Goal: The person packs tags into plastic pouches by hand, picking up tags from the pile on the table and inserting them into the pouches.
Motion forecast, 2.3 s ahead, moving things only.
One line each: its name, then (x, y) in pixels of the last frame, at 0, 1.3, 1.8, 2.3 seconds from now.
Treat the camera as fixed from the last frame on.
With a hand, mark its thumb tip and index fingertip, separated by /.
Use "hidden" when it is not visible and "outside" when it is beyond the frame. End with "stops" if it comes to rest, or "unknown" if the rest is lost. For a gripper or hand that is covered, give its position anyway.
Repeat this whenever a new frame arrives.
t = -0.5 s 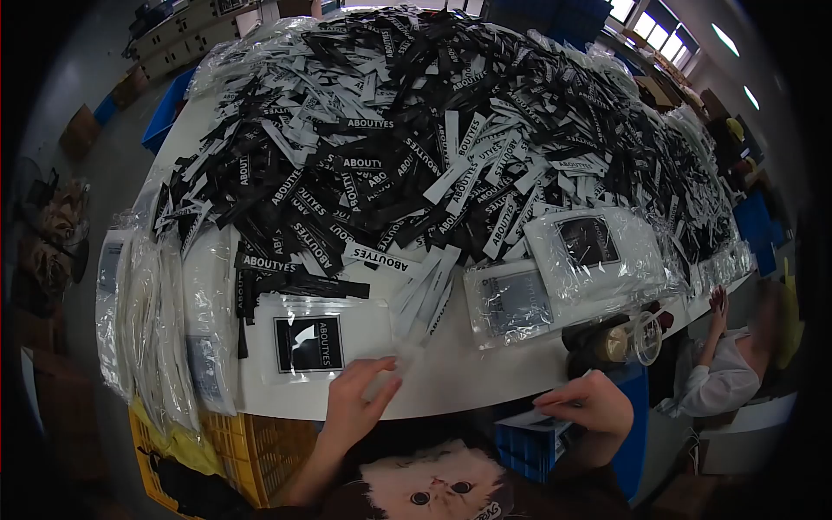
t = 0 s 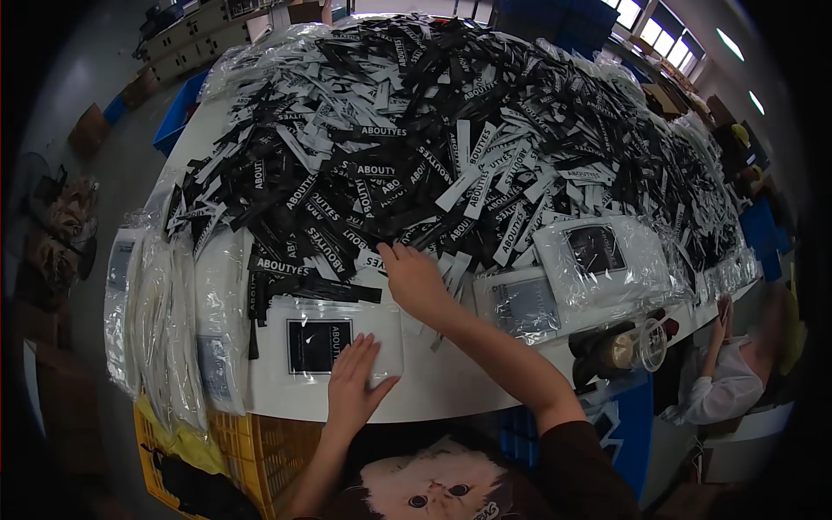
clear pouch with black printed panel: (334, 344) (366, 356) (355, 350) (347, 345)
white and black ABOUTYES tags: (377, 263) (454, 381) (406, 386) (391, 410)
left hand: (393, 378)/(377, 346) (386, 398)/(389, 377) (373, 396)/(371, 382) (375, 401)/(368, 392)
right hand: (390, 269)/(381, 246) (433, 373)/(437, 380) (388, 402)/(381, 371) (392, 412)/(375, 368)

